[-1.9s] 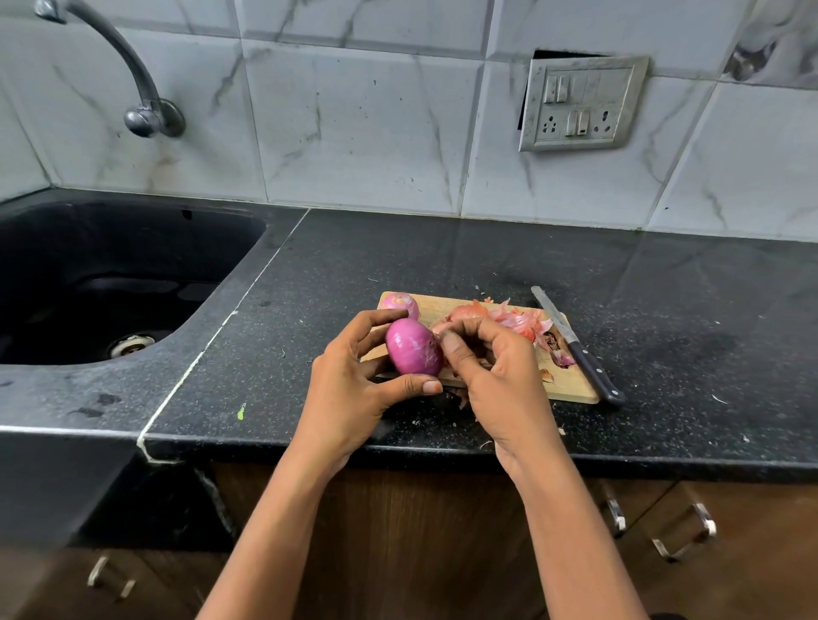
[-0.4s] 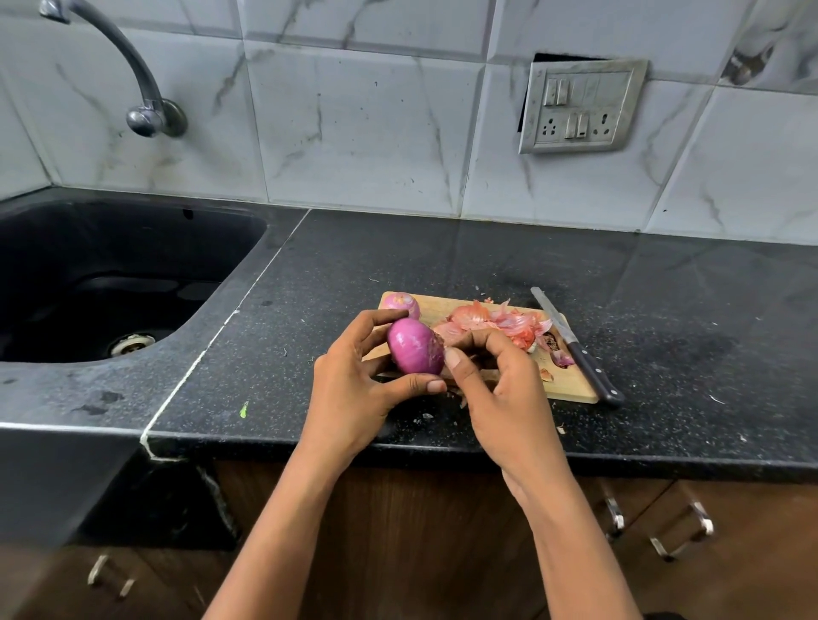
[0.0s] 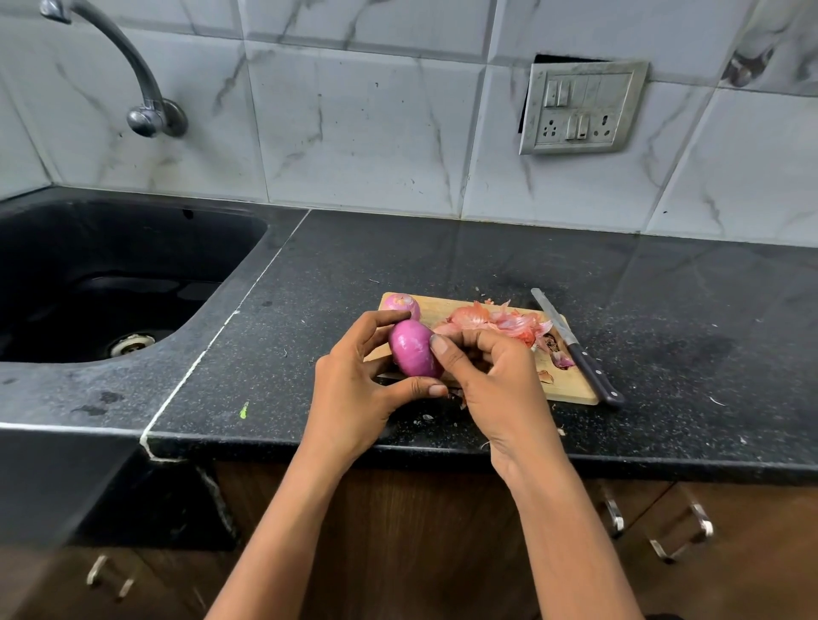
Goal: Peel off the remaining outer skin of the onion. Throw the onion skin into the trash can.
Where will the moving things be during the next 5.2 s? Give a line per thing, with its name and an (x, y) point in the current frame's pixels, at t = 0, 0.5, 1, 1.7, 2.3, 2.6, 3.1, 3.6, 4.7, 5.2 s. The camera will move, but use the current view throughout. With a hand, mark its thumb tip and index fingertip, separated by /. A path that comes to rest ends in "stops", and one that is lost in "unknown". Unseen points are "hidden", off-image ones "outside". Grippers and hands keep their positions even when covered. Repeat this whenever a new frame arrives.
large purple onion: (414, 348) (414, 348) (412, 348) (415, 348) (401, 339) (355, 318) (386, 330) (378, 334) stops
black-handled knife: (576, 348) (576, 348) (576, 348) (576, 348) (576, 348) (576, 348) (576, 348) hidden (566, 336) (547, 326)
pile of onion skins: (496, 323) (496, 323) (496, 323) (496, 323) (496, 323) (497, 322) (514, 316) (508, 333) (521, 350) (511, 345)
left hand: (447, 391)/(410, 318) (445, 391)/(408, 320) (445, 391)/(408, 318) (445, 392)/(408, 320) (440, 374)/(394, 313) (391, 340)/(341, 298) (415, 356)/(370, 311) (416, 350)/(361, 307) (511, 387)/(457, 328) (500, 381)/(458, 327)
right hand: (434, 339)/(431, 344) (439, 351)/(430, 354) (427, 353)/(429, 344) (439, 351)/(439, 339) (471, 346)/(464, 338) (434, 353)/(427, 333) (460, 347)/(453, 322) (504, 289)/(512, 285) (558, 375)/(568, 338) (527, 339)/(537, 306)

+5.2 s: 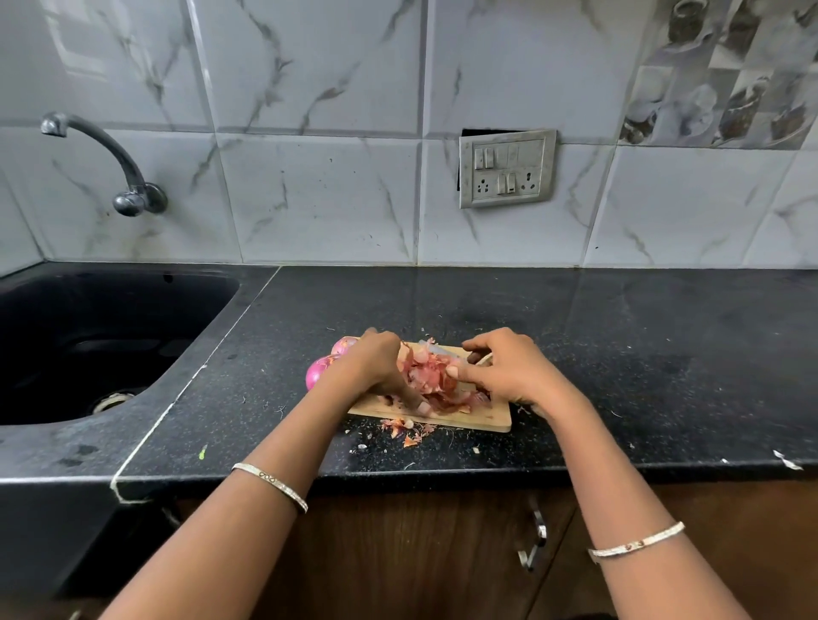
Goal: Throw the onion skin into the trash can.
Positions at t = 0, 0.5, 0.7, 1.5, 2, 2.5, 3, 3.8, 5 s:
black-handled knife: (476, 359) (462, 346) stops
pile of onion skins: (432, 378) (430, 372) (432, 368) (429, 376) (426, 367) (433, 343) (555, 341) outside outside
left hand: (427, 411)/(396, 366) (417, 408)/(406, 353) (414, 404)/(415, 350) (420, 402)/(413, 379) (427, 402)/(412, 383) (430, 370)/(428, 364) (558, 372)/(550, 362) outside outside
right hand: (446, 373)/(460, 343) (430, 412)/(436, 349) (430, 412)/(428, 358) (430, 393)/(429, 391) (426, 378)/(424, 370) (435, 355)/(432, 351) (567, 357)/(559, 353) outside outside

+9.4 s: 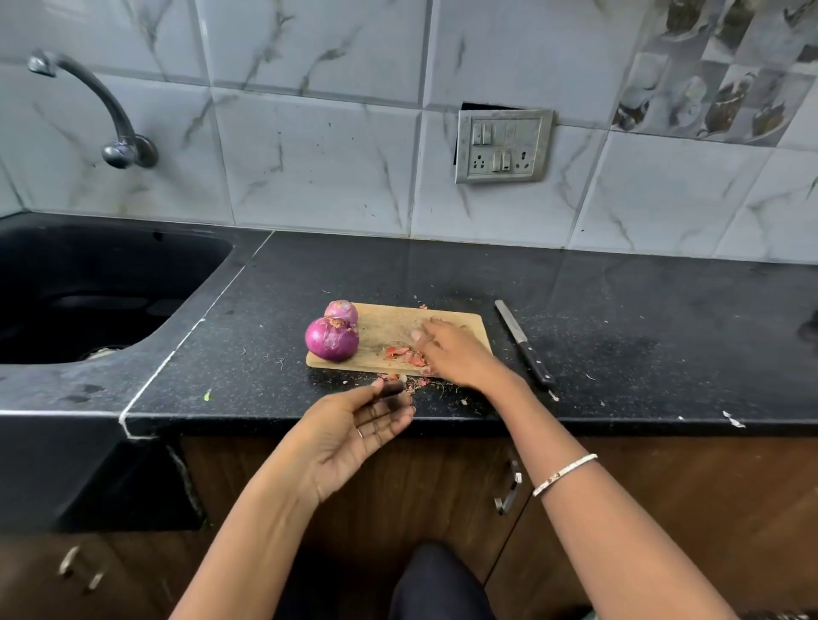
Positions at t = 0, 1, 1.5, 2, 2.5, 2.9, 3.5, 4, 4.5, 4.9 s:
large purple onion: (332, 339) (332, 339) (332, 339) (332, 339) (332, 339) (332, 339) (332, 339) (322, 335) (281, 325) (268, 323)
small pink onion: (340, 312) (340, 312) (340, 312) (340, 312) (340, 312) (340, 312) (340, 312) (332, 308) (296, 301) (288, 302)
wooden cutting board: (401, 340) (401, 340) (401, 340) (401, 340) (401, 340) (401, 340) (401, 340) (394, 334) (358, 321) (346, 327)
small onion skin scraps: (405, 359) (378, 382) (384, 401) (386, 396) (394, 416) (401, 433) (411, 457) (420, 467) stops
right hand: (412, 335)/(423, 325) (380, 354)/(366, 357) (387, 392)/(381, 385) (363, 384)/(383, 379) (407, 411)/(409, 410) (385, 395)/(400, 376) (451, 368)/(461, 341) (450, 362)/(460, 337) (413, 344)/(424, 320) (410, 332)/(424, 316)

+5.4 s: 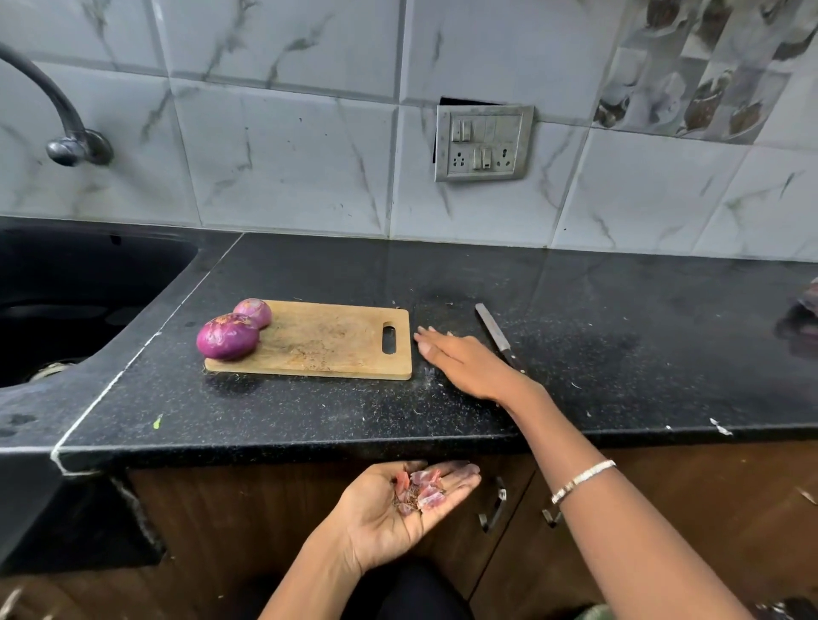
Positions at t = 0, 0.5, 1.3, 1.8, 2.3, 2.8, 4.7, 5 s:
large purple onion: (227, 337) (227, 337) (227, 337) (251, 346) (297, 361) stops
small pink onion: (252, 312) (252, 312) (252, 312) (278, 321) (305, 328) stops
wooden cutting board: (317, 339) (317, 339) (317, 339) (344, 353) (378, 340) stops
small onion skin scraps: (419, 490) (461, 490) (425, 492) (381, 490) (340, 506) (354, 497) hidden hidden
left hand: (429, 475)/(471, 485) (471, 476)/(511, 487) (438, 469)/(481, 473) (396, 464)/(441, 464) (359, 485)/(402, 477) (359, 466)/(392, 467) (646, 605)/outside (645, 588)/(670, 619)
right hand: (422, 348)/(419, 332) (488, 332)/(464, 348) (409, 373)/(404, 354) (416, 393)/(412, 365) (441, 394)/(449, 359) (346, 451)/(340, 434) outside outside/(711, 619)

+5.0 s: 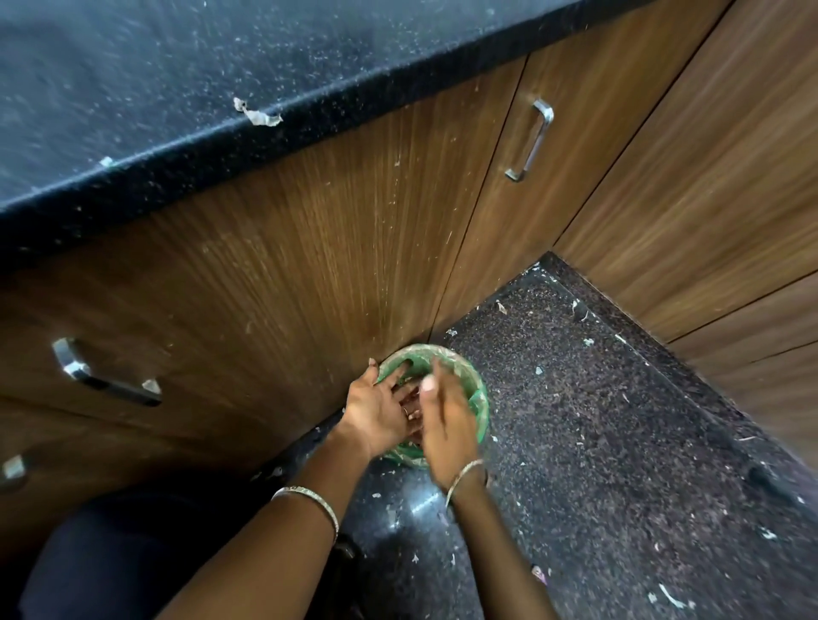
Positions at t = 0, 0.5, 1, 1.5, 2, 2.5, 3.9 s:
left hand: (376, 358)/(411, 366) (377, 361)/(418, 379) (352, 363)/(389, 377) outside/(49, 502) unknown
right hand: (430, 378)/(433, 356) (410, 400)/(417, 364) (424, 385)/(415, 395) (41, 508)/(32, 511) unknown

